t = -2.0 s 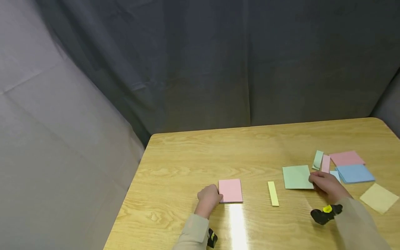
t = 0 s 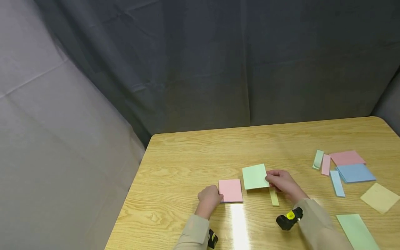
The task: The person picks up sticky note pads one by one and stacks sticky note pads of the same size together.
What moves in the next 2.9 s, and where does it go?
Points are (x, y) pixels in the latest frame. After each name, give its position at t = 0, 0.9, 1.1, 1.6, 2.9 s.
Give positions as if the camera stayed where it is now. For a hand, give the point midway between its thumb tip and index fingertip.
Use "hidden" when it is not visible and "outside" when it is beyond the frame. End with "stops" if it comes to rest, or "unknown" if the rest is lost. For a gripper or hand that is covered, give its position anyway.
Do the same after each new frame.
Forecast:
square green sticky note pad: (256, 176) (233, 187) (231, 188) stops
right hand: (269, 175) (246, 185) (245, 187) (246, 189) (273, 183)

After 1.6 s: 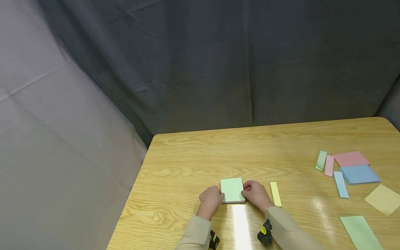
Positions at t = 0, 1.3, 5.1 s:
rectangular green sticky note pad: (361, 233) (361, 233) (322, 199)
right hand: (248, 189) (276, 184) (333, 192)

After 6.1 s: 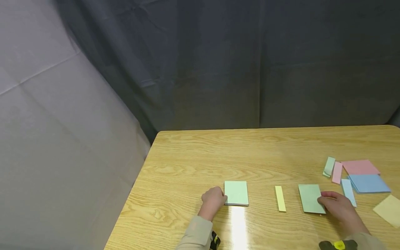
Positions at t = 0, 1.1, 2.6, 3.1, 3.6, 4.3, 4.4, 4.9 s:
narrow blue sticky note pad: (349, 192) (349, 192) hidden hidden hidden (345, 193) (343, 191) (336, 188)

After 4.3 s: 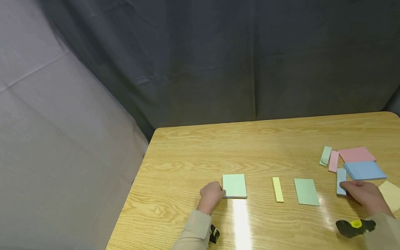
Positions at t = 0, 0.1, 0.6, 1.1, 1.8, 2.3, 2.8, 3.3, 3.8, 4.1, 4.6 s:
narrow blue sticky note pad: (341, 182) (340, 181) (332, 178) (316, 178) (301, 179) (290, 182) (281, 188) stops
right hand: (345, 183) (344, 181) (337, 179) (321, 180) (307, 178) (296, 181) (288, 188) (286, 188) (286, 188) (290, 183) (301, 176)

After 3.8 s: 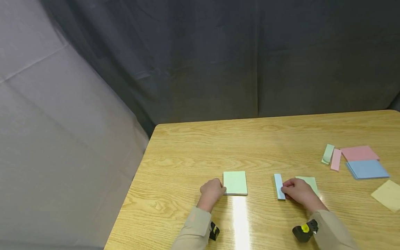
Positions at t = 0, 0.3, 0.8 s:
right hand: (287, 186) (291, 181) (302, 174)

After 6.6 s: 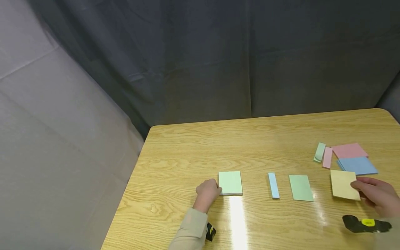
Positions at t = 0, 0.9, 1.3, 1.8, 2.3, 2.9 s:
wide yellow sticky note pad: hidden (320, 183) (309, 184) (303, 186) stops

